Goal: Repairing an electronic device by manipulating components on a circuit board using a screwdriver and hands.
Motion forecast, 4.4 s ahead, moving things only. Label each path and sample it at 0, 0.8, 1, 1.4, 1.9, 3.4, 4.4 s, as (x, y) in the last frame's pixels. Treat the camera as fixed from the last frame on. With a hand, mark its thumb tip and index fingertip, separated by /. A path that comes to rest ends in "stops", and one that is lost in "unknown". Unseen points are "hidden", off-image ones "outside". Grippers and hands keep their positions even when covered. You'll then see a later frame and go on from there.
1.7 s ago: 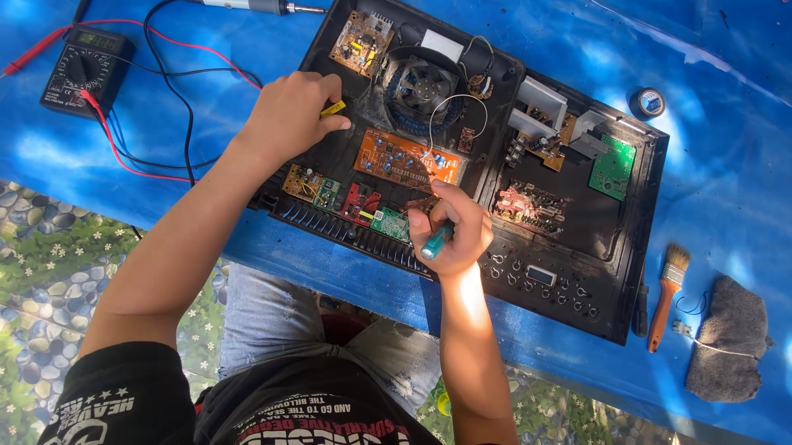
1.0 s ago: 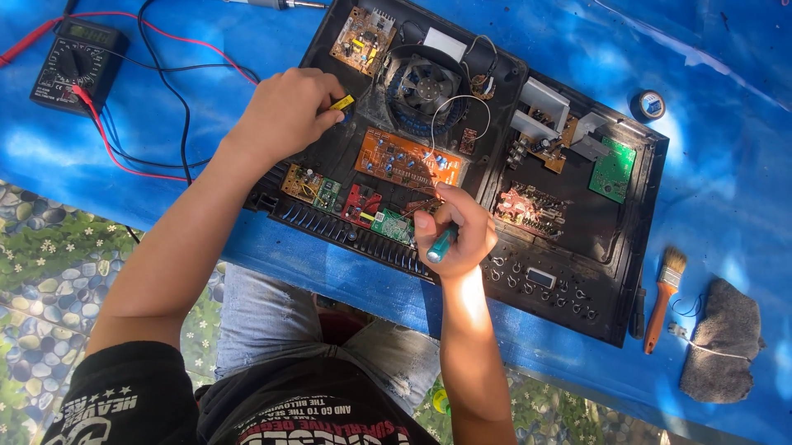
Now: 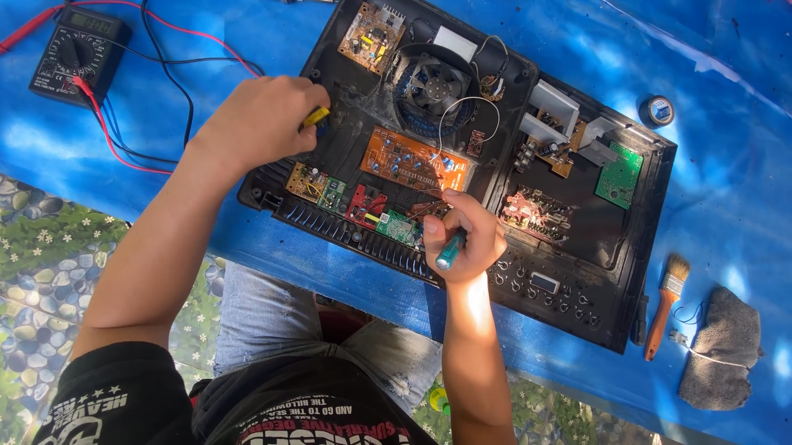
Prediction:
small yellow and blue transformer: (317, 120) (246, 5) (239, 11) (241, 17) (242, 20) (391, 199) (448, 205)
teal-handled screwdriver: (450, 250) (447, 249) (448, 247) (448, 248) (449, 248) (437, 238) (474, 246)
left hand: (303, 126)/(315, 104) (238, 10)/(222, 15) (239, 24)/(233, 7) (238, 19)/outside (229, 7)/outside (389, 215)/(399, 181) (429, 193)/(458, 187)
right hand: (428, 212)/(453, 191) (424, 212)/(448, 191) (427, 210)/(452, 190) (426, 212)/(451, 192) (428, 210)/(453, 192) (407, 204)/(414, 175) (463, 217)/(452, 197)

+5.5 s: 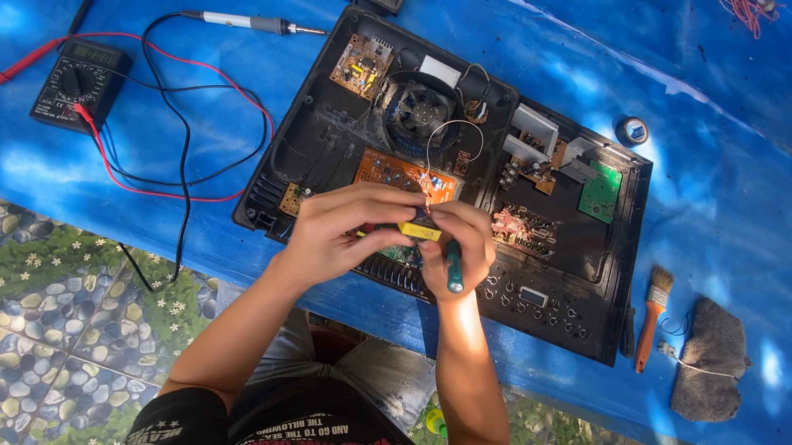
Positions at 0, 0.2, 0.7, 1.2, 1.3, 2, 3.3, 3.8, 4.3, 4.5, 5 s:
small yellow and blue transformer: (421, 225) (412, 225) (422, 239) (420, 238) (413, 224) (406, 229) (396, 237) (316, 176) (311, 132) (321, 128) (330, 134)
teal-handled screwdriver: (454, 265) (451, 268) (442, 280) (445, 274) (456, 257) (462, 254) (458, 254) (487, 245) stops
left hand: (412, 230)/(411, 211) (400, 224)/(404, 219) (411, 236)/(414, 230) (405, 239)/(411, 222) (408, 240)/(413, 201) (401, 250)/(405, 202) (393, 256)/(386, 218) (343, 196)/(314, 144) (318, 155)/(319, 124) (315, 150)/(333, 119) (316, 144)/(339, 122)
right hand: (420, 233)/(435, 214) (413, 232)/(423, 213) (419, 248)/(435, 232) (411, 245)/(429, 231) (416, 234)/(428, 222) (405, 261)/(422, 197) (407, 252)/(416, 204) (464, 212)/(436, 202) (458, 207)/(442, 203) stops

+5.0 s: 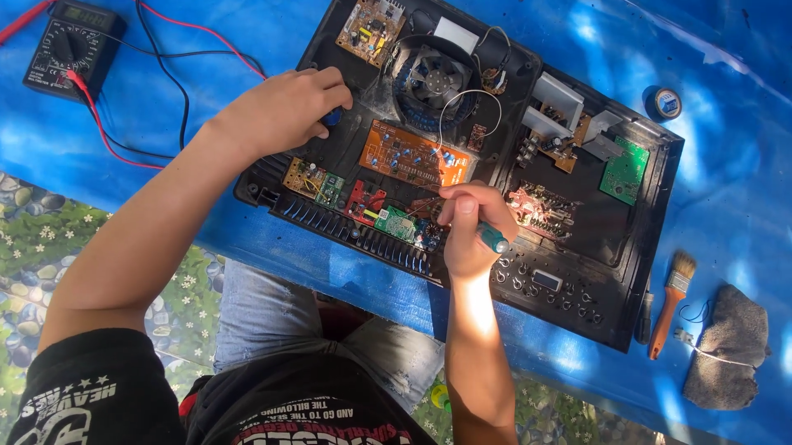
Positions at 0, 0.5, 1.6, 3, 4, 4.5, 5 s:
teal-handled screwdriver: (491, 237) (490, 240) (484, 238) (477, 233) stops
left hand: (315, 128)/(339, 104) (312, 116)/(341, 96) (318, 112)/(349, 97) (319, 114)/(347, 97) (302, 111)/(329, 99) (299, 119)/(327, 106) (305, 119)/(333, 104)
right hand: (464, 198)/(449, 195) (462, 199)/(448, 197) (456, 196)/(444, 196) (451, 193)/(440, 194) (450, 192)/(437, 191) stops

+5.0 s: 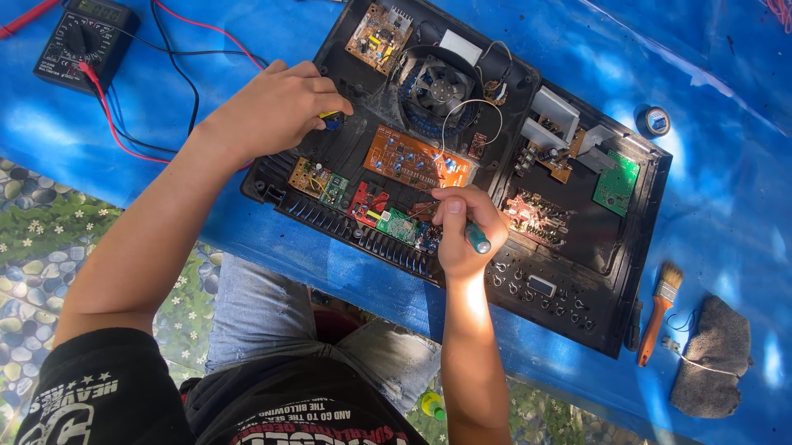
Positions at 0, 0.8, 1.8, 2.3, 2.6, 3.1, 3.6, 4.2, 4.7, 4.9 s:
small yellow and blue transformer: (332, 120) (344, 121) (343, 114) (349, 112) (349, 111) (354, 114) (356, 109) (356, 109) (355, 110) (360, 116)
left hand: (315, 120)/(343, 106) (338, 126)/(357, 110) (327, 119)/(356, 105) (337, 119)/(367, 100) (336, 117)/(365, 97) (341, 116)/(375, 90) (340, 113)/(368, 96) (344, 115)/(365, 92) (342, 115)/(367, 95) (344, 123)/(372, 101)

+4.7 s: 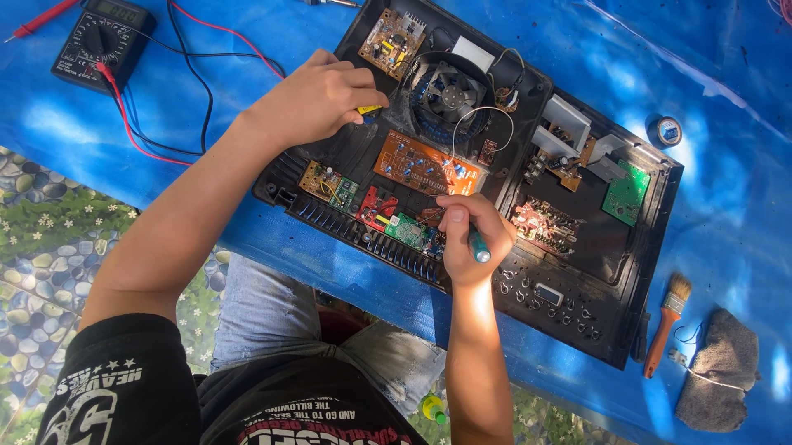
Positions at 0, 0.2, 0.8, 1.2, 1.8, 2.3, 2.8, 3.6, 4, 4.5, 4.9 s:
left hand: (354, 119)/(380, 99) (356, 126)/(384, 105) (349, 116)/(374, 99) (347, 120)/(371, 102) (350, 122)/(373, 102) (346, 122)/(370, 105) (341, 127)/(363, 109) (355, 127)/(379, 107) (353, 124)/(375, 104) (348, 112)/(370, 97) (355, 121)/(371, 97)

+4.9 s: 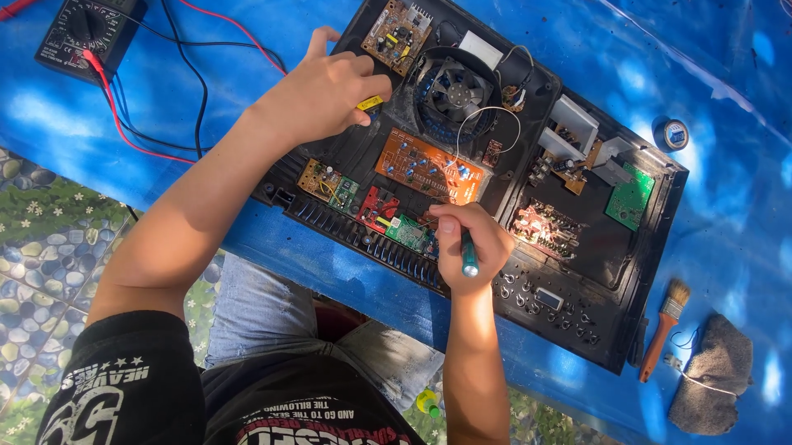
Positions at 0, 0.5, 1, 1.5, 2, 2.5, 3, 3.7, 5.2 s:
teal-handled screwdriver: (469, 255) (470, 250) (467, 253) (466, 253) (468, 251) (481, 246) (485, 200) (453, 213) (509, 193)
left hand: (359, 117)/(376, 93) (356, 126)/(377, 94) (345, 114)/(374, 91) (345, 117)/(376, 102) (338, 127)/(376, 80) (277, 168)/(264, 111) (260, 193)/(281, 129) (343, 260)/(335, 192) (335, 250)/(337, 191)
right hand: (443, 215)/(437, 211) (444, 213)/(438, 208) (439, 214)/(436, 211) (439, 214)/(436, 210) (440, 212)/(437, 208) (457, 217)/(454, 190) (486, 212)/(477, 184) (460, 218)/(476, 201) (501, 175)/(498, 171)

